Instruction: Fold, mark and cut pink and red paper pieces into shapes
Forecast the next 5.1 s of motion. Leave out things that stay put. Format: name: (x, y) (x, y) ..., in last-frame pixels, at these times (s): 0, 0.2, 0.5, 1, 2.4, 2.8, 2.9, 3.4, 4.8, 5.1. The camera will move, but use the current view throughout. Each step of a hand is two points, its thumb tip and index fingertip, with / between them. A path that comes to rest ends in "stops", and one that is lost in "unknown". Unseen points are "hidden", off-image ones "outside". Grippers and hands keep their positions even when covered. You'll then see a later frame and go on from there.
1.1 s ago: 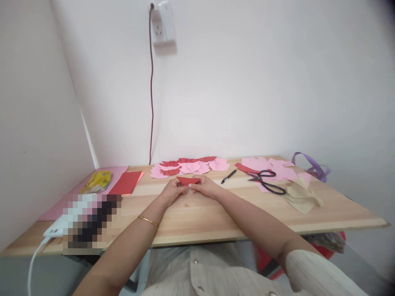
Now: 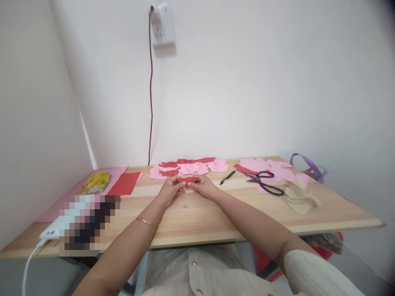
left hand: (186, 182)/(184, 181) (186, 182)/(184, 182) (184, 180)/(181, 181) (179, 175)/(180, 181) (187, 180)/(183, 184) (188, 181)/(184, 185) (187, 180)/(182, 185) (183, 176)/(178, 181) (187, 180)/(181, 184) (188, 182)/(186, 182)
right hand: (189, 183)/(189, 183) (189, 182)/(192, 183) (189, 182)/(191, 182) (191, 177)/(194, 182) (191, 177)/(193, 178) (197, 169)/(196, 174) (200, 167)/(198, 171) (189, 180)/(192, 183) (192, 176)/(194, 179) (189, 181)/(190, 182)

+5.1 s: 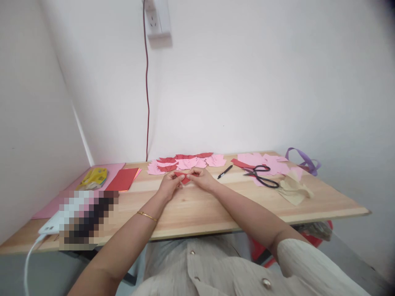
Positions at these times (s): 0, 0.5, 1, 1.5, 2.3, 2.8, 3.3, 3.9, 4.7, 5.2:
folded red paper: (184, 178) (184, 177) (183, 173) (182, 171) (188, 180) (184, 178) (184, 169) (178, 173) stops
left hand: (186, 176)/(183, 176) (179, 169)/(182, 177) (184, 175)/(178, 179) (181, 174)/(178, 175) (186, 178)/(189, 176) (184, 176)/(185, 176) (174, 167)/(183, 168) (184, 174)/(182, 171) (185, 174)/(183, 171) (183, 171)/(185, 173)
right hand: (187, 175)/(188, 177) (188, 173)/(190, 176) (190, 171)/(193, 174) (190, 173)/(188, 168) (188, 180)/(184, 168) (188, 178)/(184, 171) (188, 173)/(186, 164) (186, 179)/(182, 176) (184, 177)/(185, 177) (185, 172)/(190, 175)

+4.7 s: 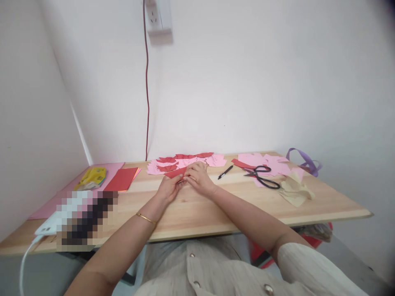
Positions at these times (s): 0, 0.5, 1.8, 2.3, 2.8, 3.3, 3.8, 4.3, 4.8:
folded red paper: (177, 173) (180, 173) (182, 171) (183, 171) (184, 171) (187, 170) (184, 171) (183, 171) (185, 175)
left hand: (184, 173)/(183, 170) (183, 170)/(185, 172) (188, 177)/(186, 174) (189, 177)/(184, 179) (190, 176)/(187, 175) (185, 171)/(186, 174) (186, 173)/(184, 175) (186, 174)/(185, 174) (189, 177)/(187, 177)
right hand: (183, 176)/(185, 176) (185, 171)/(189, 174) (186, 173)/(189, 173) (187, 172)/(189, 172) (186, 173)/(189, 173) (189, 171)/(191, 171) (187, 179)/(187, 178) (189, 177)/(189, 176) (188, 173)/(190, 176)

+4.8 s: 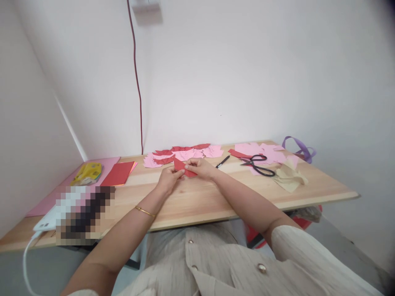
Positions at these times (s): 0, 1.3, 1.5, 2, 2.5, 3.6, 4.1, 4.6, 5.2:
left hand: (186, 170)/(184, 170) (177, 162)/(176, 165) (177, 162)/(175, 164) (177, 163)/(172, 166) (187, 178)/(190, 180) (186, 180)/(183, 185) (183, 177)/(179, 181) (182, 177)/(180, 180) (185, 170)/(181, 167)

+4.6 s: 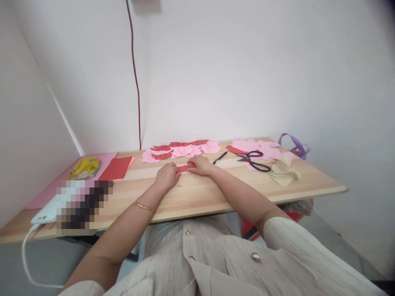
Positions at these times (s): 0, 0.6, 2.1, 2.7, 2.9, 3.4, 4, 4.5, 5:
folded red paper: (184, 168) (182, 159) (179, 155) (180, 156) (179, 156) (180, 157) (180, 156) (180, 156) (178, 160)
left hand: (180, 172)/(178, 175) (183, 165)/(179, 162) (180, 156)/(178, 154) (182, 161)/(179, 156) (182, 161)/(179, 157) (184, 163)/(179, 157) (183, 163)/(180, 160) (181, 164)/(178, 161) (181, 156)/(183, 159)
right hand: (188, 170)/(188, 164) (186, 161)/(187, 160) (183, 162)/(182, 160) (184, 164)/(183, 162) (185, 162)/(184, 162) (185, 162)/(185, 162) (186, 162)/(185, 160) (184, 163)/(182, 163) (185, 160)/(184, 161)

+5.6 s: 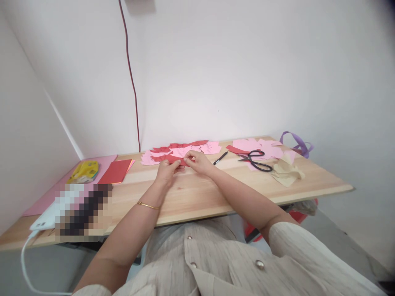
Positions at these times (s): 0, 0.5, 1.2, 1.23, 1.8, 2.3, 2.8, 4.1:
left hand: (184, 160)/(182, 161) (185, 162)/(184, 161) (184, 161)/(182, 161) (184, 161)/(182, 161) (186, 162)/(184, 163) (185, 163)/(183, 164) (187, 165)/(186, 165) (192, 168)/(189, 167)

